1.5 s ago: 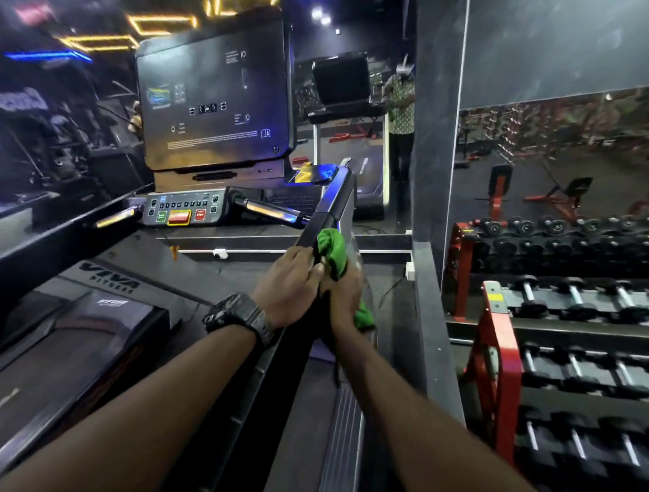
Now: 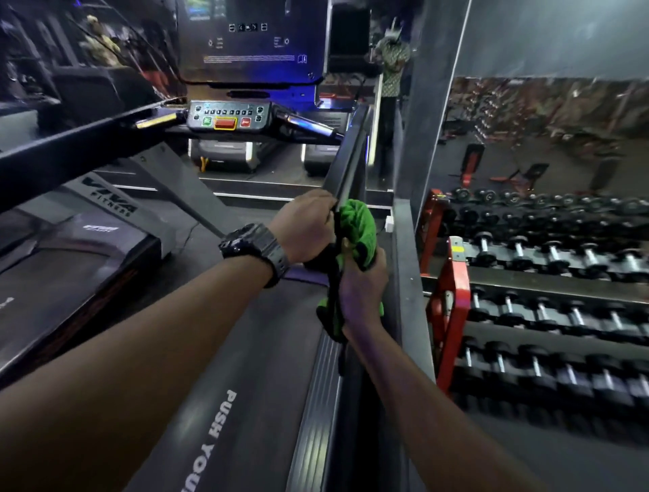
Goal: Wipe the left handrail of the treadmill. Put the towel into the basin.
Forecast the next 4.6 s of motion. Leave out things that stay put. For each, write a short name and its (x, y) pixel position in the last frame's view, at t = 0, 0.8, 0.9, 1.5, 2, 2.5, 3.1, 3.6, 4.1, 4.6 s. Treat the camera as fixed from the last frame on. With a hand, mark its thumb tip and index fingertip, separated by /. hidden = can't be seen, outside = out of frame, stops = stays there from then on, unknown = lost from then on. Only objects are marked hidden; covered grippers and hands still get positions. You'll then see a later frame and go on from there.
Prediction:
green towel with black edging: (354, 249) outside outside hidden hidden hidden hidden hidden hidden hidden
left hand: (329, 211)/(329, 213) outside outside unknown
right hand: (345, 239)/(352, 244) outside outside unknown

